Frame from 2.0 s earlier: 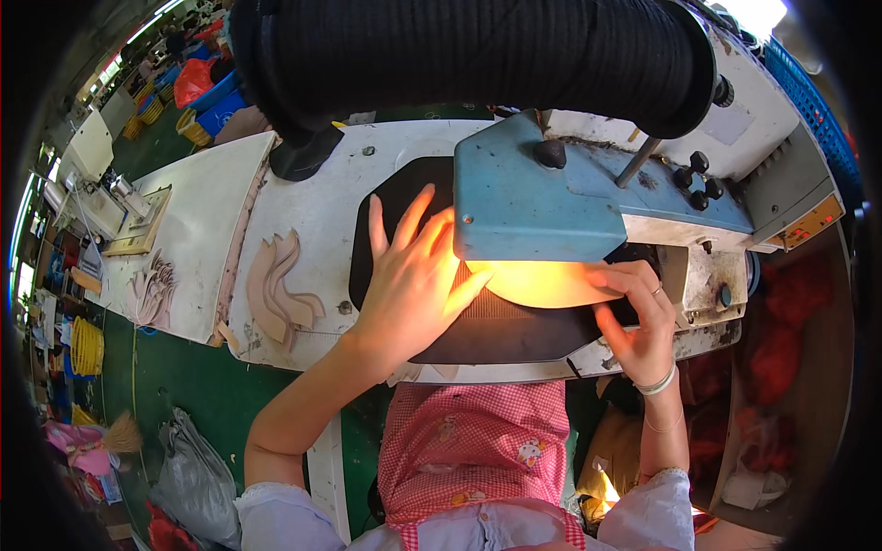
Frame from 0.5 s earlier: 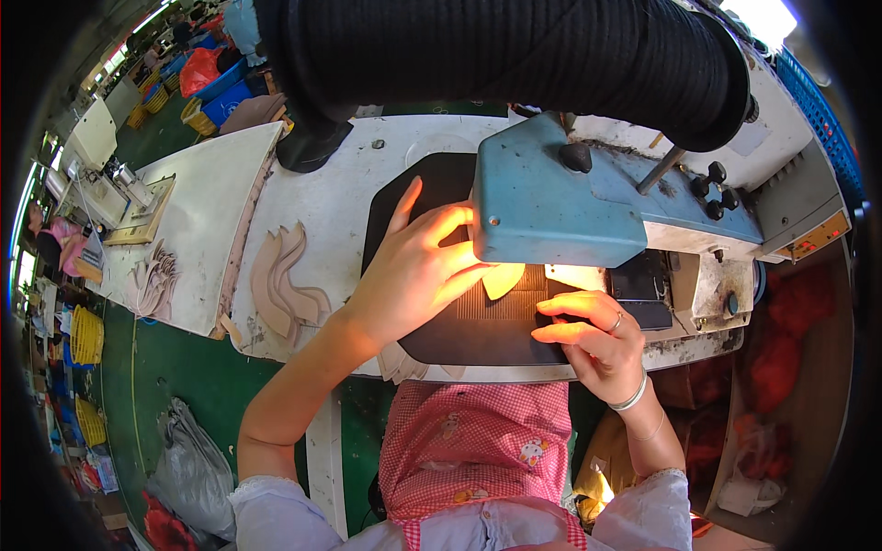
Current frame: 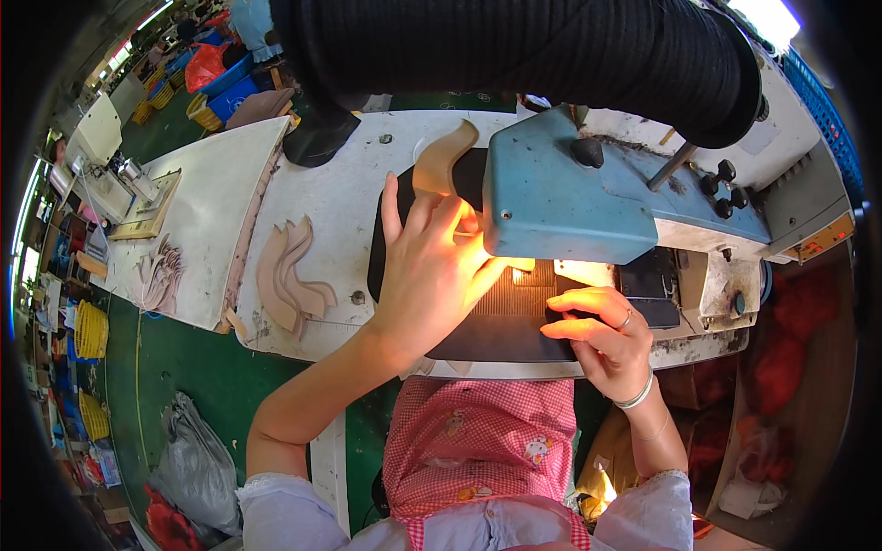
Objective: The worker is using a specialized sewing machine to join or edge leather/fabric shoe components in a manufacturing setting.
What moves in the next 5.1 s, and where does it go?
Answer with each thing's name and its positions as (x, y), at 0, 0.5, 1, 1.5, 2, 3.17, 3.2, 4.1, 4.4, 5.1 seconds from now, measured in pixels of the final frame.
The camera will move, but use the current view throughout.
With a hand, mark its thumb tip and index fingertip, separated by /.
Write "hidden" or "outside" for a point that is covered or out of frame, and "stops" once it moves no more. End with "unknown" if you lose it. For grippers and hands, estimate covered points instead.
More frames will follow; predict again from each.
curved beige leather piece: (444, 172) (449, 200) (282, 240) (273, 277) stops
curved beige leather piece: hidden hidden hidden (408, 312) (410, 324) (462, 325) (464, 326) (465, 338) (463, 341) (486, 352)
left hand: (501, 260)/(495, 231) (472, 208)/(478, 198) (297, 258)/(309, 245) (401, 309)/(394, 278) (412, 292)/(398, 268) (465, 337)/(488, 303) (465, 336)/(486, 305) (477, 311)/(490, 279) (479, 306)/(492, 275) (485, 298)/(499, 253)
right hand: (569, 337)/(553, 328) (576, 347)/(565, 351) (455, 347)/(441, 333) (449, 312)/(456, 287) (480, 325)/(484, 307) (510, 361)/(516, 301) (509, 359)/(516, 300) (517, 339)/(516, 290) (519, 336)/(519, 286) (534, 403)/(524, 389)

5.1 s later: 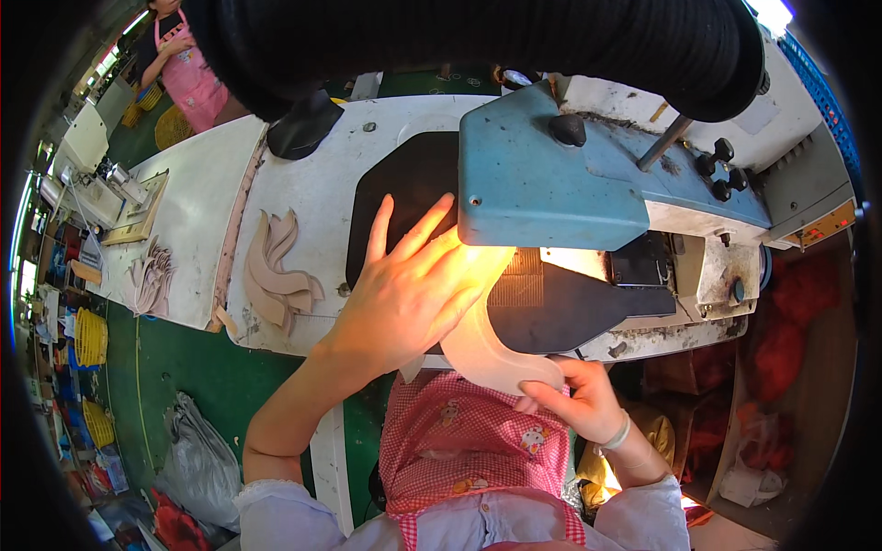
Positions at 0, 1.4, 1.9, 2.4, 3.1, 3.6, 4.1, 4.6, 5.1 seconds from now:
curved beige leather piece: (473, 344) (522, 268) (501, 261) (489, 260) (425, 169) (396, 175) (254, 278) (257, 267) (257, 267)
curved beige leather piece: hidden hidden hidden hidden hidden hidden (404, 310) (417, 311) (336, 403)
left hand: (470, 288)/(484, 241) (471, 247)/(468, 217) (479, 252)/(472, 219) (481, 254)/(483, 226) (481, 250)/(472, 221) (435, 208)/(434, 189) (249, 276)/(255, 263) (408, 296)/(400, 276) (355, 382)/(359, 355)
right hand: (525, 395)/(515, 380) (616, 283)/(610, 266) (559, 321)/(549, 305) (539, 325)/(526, 314) (556, 326)/(546, 318) (530, 392)/(525, 397) (453, 342)/(455, 321) (462, 333)/(460, 307) (515, 408)/(504, 410)

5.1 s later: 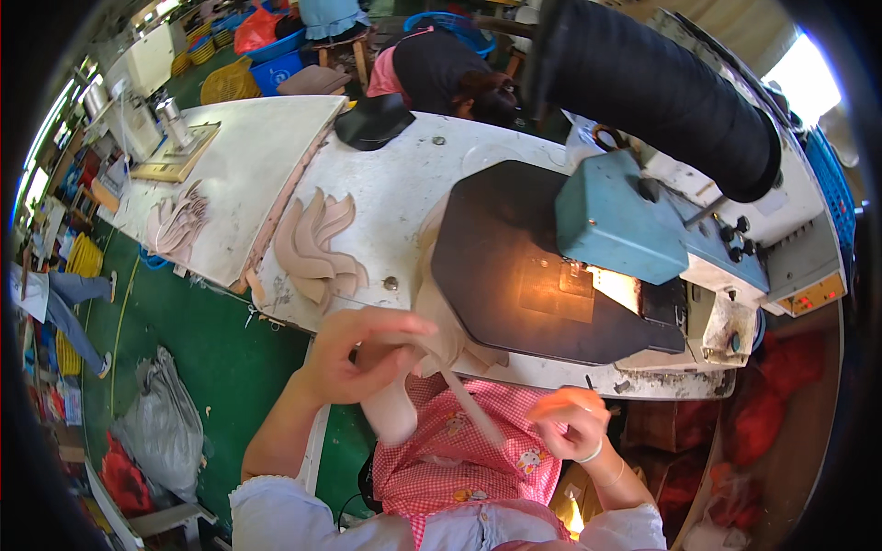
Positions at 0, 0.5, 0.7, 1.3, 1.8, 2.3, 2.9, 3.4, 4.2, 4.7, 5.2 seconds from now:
curved beige leather piece: (389, 379) (472, 348) (489, 333) (495, 330) (502, 332) (505, 341) (544, 349) (579, 321) (571, 293) (557, 282) (551, 275)
left hand: (415, 361)/(437, 332) (493, 340)/(498, 317) (515, 322)/(545, 293) (517, 311)/(532, 294) (527, 304)/(538, 289) (532, 297)/(541, 282) (535, 310)/(545, 270) (550, 315)/(548, 260) (536, 270)/(537, 236) (543, 276)/(542, 244) (544, 277)/(549, 254)
right hand: (540, 415)/(534, 413) (550, 350)/(561, 307) (558, 339)/(565, 301) (569, 329)/(569, 295) (573, 324)/(575, 290) (553, 410)/(555, 395) (611, 382)/(601, 385) (651, 322)/(656, 316) (634, 322)/(642, 306) (608, 333)/(608, 317) (575, 341)/(566, 324)

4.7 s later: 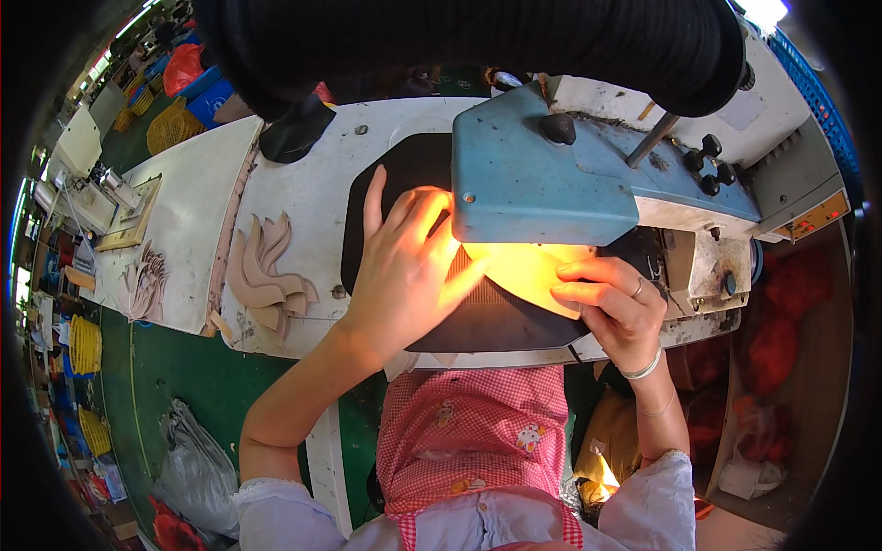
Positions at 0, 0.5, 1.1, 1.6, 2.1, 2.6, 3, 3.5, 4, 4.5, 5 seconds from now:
curved beige leather piece: (496, 259) (485, 254) (462, 229) (417, 172) (403, 187) (242, 288) (253, 269) stops
curved beige leather piece: hidden hidden hidden hidden hidden (396, 289) (421, 267) (379, 446) (427, 320) (445, 319) (445, 331)
left hand: (479, 255)/(468, 220) (478, 257)/(477, 230) (463, 248)/(466, 220) (475, 237)/(463, 210) (438, 191)/(437, 175) (257, 277)/(260, 261) (340, 324)/(346, 310) (396, 424)/(414, 418) (453, 319)/(484, 280) (457, 304)/(484, 260) (463, 297)/(483, 254)
right hand: (572, 303)/(565, 288) (532, 321)/(512, 307) (556, 321)/(539, 313) (561, 322)/(541, 313) (524, 413)/(500, 419) (409, 323)/(416, 307) (433, 290)/(439, 280) (480, 434)/(485, 433) (508, 332)/(504, 284) (513, 318)/(510, 272) (516, 315)/(515, 267)

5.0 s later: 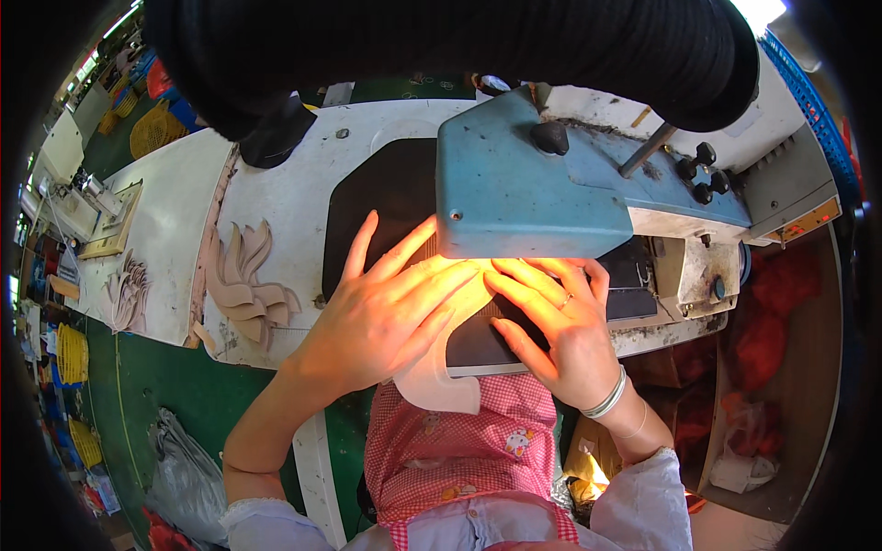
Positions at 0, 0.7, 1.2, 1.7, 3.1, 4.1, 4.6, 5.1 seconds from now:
curved beige leather piece: (430, 344) (458, 362) (517, 318) (519, 286) (477, 269) (388, 184) (360, 194) (229, 282)
left hand: (447, 309)/(467, 265) (458, 300)/(464, 249) (472, 305)/(460, 252) (460, 274)/(444, 224) (459, 276)/(452, 248) (462, 253)/(458, 228) (391, 193)/(411, 161) (269, 292)/(272, 275)
right hand: (502, 326)/(500, 278) (510, 405)/(498, 387) (610, 304)/(612, 295) (602, 289)/(608, 269) (522, 335)/(502, 323) (544, 338)/(525, 332) (484, 424)/(467, 430) (408, 321)/(404, 306)

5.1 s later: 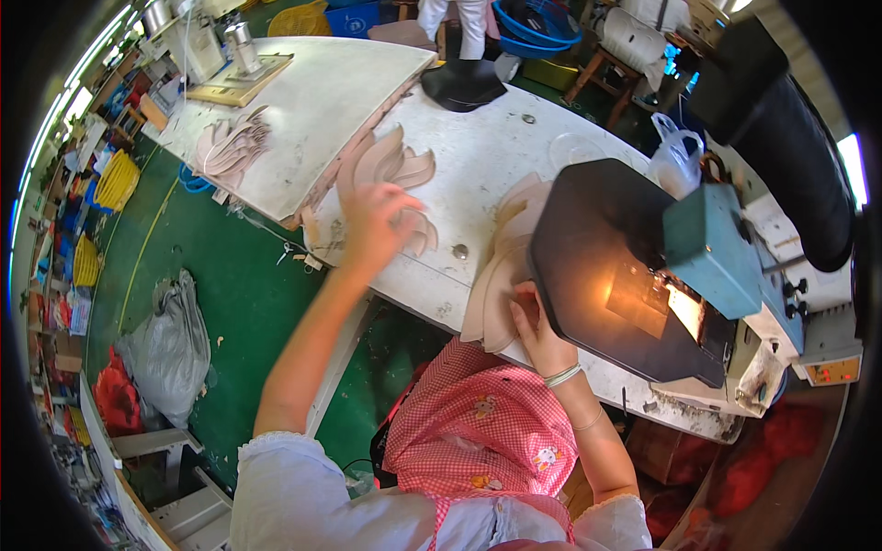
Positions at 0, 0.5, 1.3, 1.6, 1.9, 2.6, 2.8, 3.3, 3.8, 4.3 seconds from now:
curved beige leather piece: (502, 275) (511, 276) (588, 305) (560, 336) (565, 327) (568, 329) (572, 331) (600, 351) (648, 329) (641, 304)
left hand: (405, 216)/(420, 202) (522, 263)/(526, 245) (584, 311)/(621, 289) (586, 315)/(619, 295) (597, 307)/(625, 286) (604, 302)/(626, 277) (610, 302)/(628, 278) (599, 309)/(609, 274) (617, 308)/(623, 257) (615, 276)/(614, 239)
right hand: (521, 306)/(525, 291) (557, 340)/(555, 328) (619, 359)/(632, 329) (619, 351)/(634, 325) (624, 345)/(641, 322) (620, 393)/(632, 373) (582, 412)/(591, 388) (655, 394)/(641, 393) (714, 339)/(726, 332) (693, 340)/(703, 323)

